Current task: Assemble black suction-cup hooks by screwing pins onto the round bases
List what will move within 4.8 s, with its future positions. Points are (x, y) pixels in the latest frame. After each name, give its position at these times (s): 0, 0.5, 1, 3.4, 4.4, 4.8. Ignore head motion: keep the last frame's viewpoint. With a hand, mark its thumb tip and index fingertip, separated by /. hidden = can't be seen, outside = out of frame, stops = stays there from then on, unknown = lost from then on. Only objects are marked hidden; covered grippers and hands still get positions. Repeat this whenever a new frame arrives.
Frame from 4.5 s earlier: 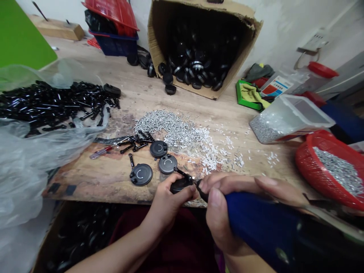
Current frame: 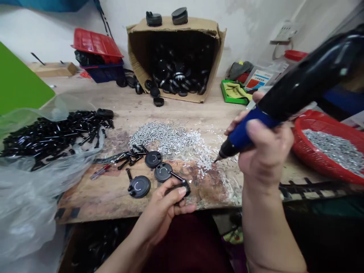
black round suction-cup base with pin: (179, 190) (176, 190) (174, 189) (177, 186) (166, 183) (172, 187)
blue and black electric screwdriver: (282, 100) hidden hidden (282, 164) (268, 90) (268, 90)
left hand: (185, 189)/(183, 186) (187, 190)/(182, 187) (187, 189)/(181, 186) (188, 188)/(178, 178) (174, 188)/(167, 170) (172, 185)/(171, 181)

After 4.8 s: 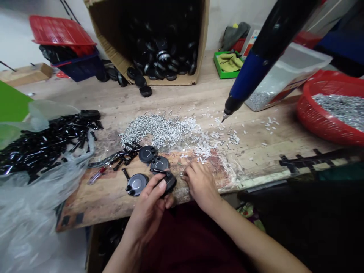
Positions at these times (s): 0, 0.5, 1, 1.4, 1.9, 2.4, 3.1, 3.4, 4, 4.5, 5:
black round suction-cup base with pin: (166, 184) (170, 185) (180, 183) (169, 179) (168, 185) (200, 181) (193, 184) (190, 185) (186, 186) (186, 186) (188, 180)
left hand: (164, 182)/(165, 177) (174, 186)/(170, 177) (185, 181)/(180, 175) (166, 174)/(168, 172) (177, 189)/(168, 170) (182, 176)/(187, 176) (174, 183)/(181, 180) (177, 181)/(180, 178) (176, 189)/(179, 183) (175, 183)/(180, 178) (173, 180)/(177, 177)
right hand: (185, 176)/(184, 175) (213, 179)/(206, 179) (240, 145)/(236, 143) (199, 180)/(189, 179) (178, 193)/(178, 173) (201, 184)/(199, 165) (197, 188)/(197, 168) (194, 189)/(196, 169) (188, 191)/(188, 171) (186, 184)/(184, 169) (187, 173)/(185, 166)

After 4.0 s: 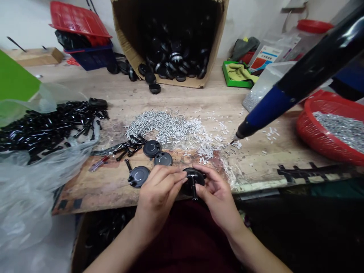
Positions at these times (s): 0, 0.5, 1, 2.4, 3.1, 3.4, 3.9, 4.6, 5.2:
black round suction-cup base with pin: (193, 180) (191, 181) (193, 176) (195, 178) (195, 180) (197, 178) (193, 176) (178, 196) (179, 194)
left hand: (182, 182)/(187, 176) (181, 177)/(186, 172) (177, 175)/(181, 173) (185, 177)/(189, 173) (187, 179)/(191, 177) (187, 181)/(195, 170) (194, 194)/(192, 170) (181, 206)/(187, 190) (186, 194)/(187, 190)
right hand: (194, 185)/(195, 167) (192, 179)/(190, 166) (192, 169)/(190, 163) (199, 179)/(197, 163) (200, 180)/(195, 164) (200, 179)/(200, 163) (197, 179)/(199, 163) (179, 168)/(169, 165) (178, 172)/(173, 169)

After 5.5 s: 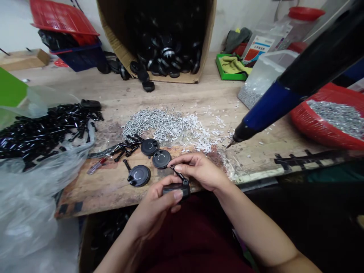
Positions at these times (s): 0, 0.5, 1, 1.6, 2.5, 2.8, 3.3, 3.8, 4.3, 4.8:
black round suction-cup base with pin: (176, 190) (171, 189) (159, 184) (128, 171) (147, 176) (156, 179) (162, 179) (174, 178) (170, 177) (166, 176)
blue and black electric screwdriver: (296, 80) (296, 80) (296, 80) (296, 80) (296, 80) (296, 80) (296, 80) (296, 80) (266, 65) (265, 95)
small silver screw: hidden hidden hidden hidden (157, 166) (166, 169) (173, 170) hidden hidden hidden
left hand: (182, 191)/(184, 185) (177, 192)/(179, 185) (165, 185)/(170, 180) (128, 168)/(136, 163) (157, 177)/(154, 168) (168, 181)/(162, 165) (177, 182)/(172, 169) (184, 179)/(181, 173) (182, 178)/(177, 172) (179, 173)/(174, 169)
right hand: (174, 169)/(168, 166) (169, 169)/(163, 166) (159, 164)/(153, 162) (143, 133)/(141, 135) (155, 172)/(162, 168) (162, 176)/(176, 172) (174, 171)/(176, 173) (212, 152)/(227, 138) (209, 102)/(228, 67) unknown

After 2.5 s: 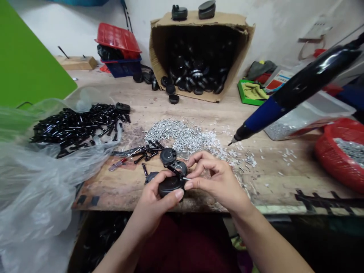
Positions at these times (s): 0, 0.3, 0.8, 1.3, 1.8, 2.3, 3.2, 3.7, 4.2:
black round suction-cup base with pin: (171, 186) (180, 191) (188, 192) (199, 193) (193, 192) (188, 189) (189, 192) stops
blue and black electric screwdriver: (291, 93) (291, 93) (291, 93) (291, 93) (318, 112) (318, 141) (317, 221) (343, 187) hidden
small silver screw: (187, 179) (194, 183) (199, 186) hidden hidden hidden hidden hidden hidden
left hand: (182, 190)/(177, 179) (192, 195)/(185, 177) (200, 199)/(193, 183) (208, 197)/(202, 189) (205, 195)/(197, 188) (203, 189)/(194, 183) (206, 197)/(197, 191) (207, 191)/(195, 185) (205, 197)/(195, 191)
right hand: (184, 185)/(192, 182) (191, 190)/(204, 189) (200, 187)/(203, 190) (243, 177)/(267, 169) (251, 132)/(276, 107) unknown

